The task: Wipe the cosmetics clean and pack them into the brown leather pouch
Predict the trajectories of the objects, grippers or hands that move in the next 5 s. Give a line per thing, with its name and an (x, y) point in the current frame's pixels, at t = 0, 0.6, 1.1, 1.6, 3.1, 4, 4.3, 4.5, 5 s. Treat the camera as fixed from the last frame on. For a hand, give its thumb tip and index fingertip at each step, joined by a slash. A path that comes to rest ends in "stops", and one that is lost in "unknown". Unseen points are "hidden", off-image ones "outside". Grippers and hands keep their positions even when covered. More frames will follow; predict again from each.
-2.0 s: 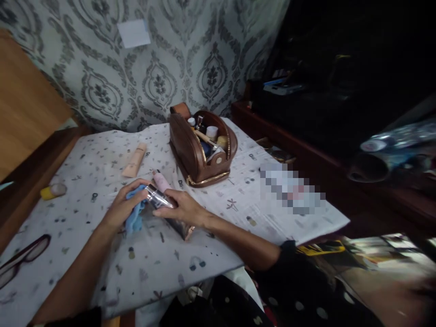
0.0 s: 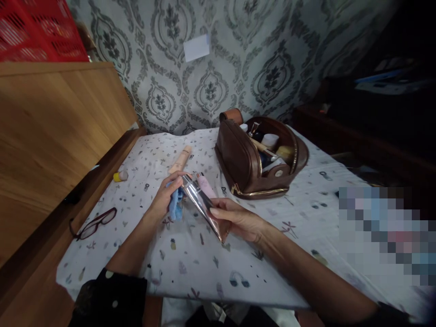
shiny metallic cosmetic tube: (203, 206) (204, 203) (203, 207) (203, 202) (202, 191) (200, 192) (200, 192) (199, 191) (205, 201)
right hand: (209, 210)/(206, 211) (211, 201)/(204, 199) (208, 207)/(203, 204) (204, 216)/(202, 194) (208, 205)/(205, 193) (206, 206)/(203, 198) (207, 205)/(204, 201) (207, 202)/(203, 202) (211, 196)/(204, 196)

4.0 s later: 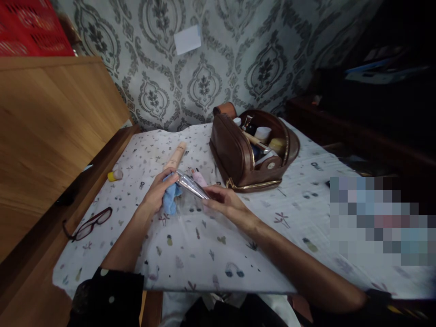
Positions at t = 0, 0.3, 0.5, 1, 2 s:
shiny metallic cosmetic tube: (194, 187) (194, 187) (193, 186) (199, 196) (195, 191)
right hand: (200, 201)/(197, 194) (200, 200)/(198, 196) (201, 197)/(197, 197) (204, 191)/(198, 191) (199, 207)/(201, 185)

